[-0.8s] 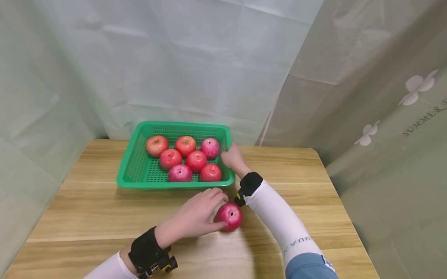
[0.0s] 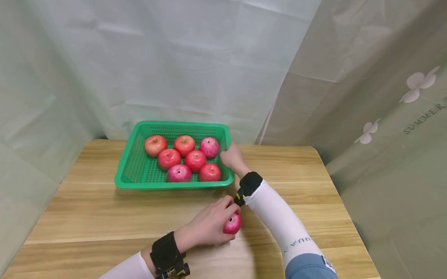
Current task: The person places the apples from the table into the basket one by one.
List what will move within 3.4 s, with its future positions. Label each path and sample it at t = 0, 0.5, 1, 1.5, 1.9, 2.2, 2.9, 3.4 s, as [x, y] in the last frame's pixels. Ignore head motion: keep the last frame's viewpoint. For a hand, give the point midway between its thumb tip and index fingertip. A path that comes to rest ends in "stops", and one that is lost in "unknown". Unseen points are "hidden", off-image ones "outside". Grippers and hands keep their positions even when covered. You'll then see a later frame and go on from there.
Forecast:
pinkish-red striped apple: [228, 221] [227, 224] [226, 226] [226, 228] [226, 226] [225, 221] [201, 194] [161, 159]
left hand: [229, 227] [229, 231] [228, 237] [227, 236] [227, 234] [226, 228] [204, 197] [163, 160]

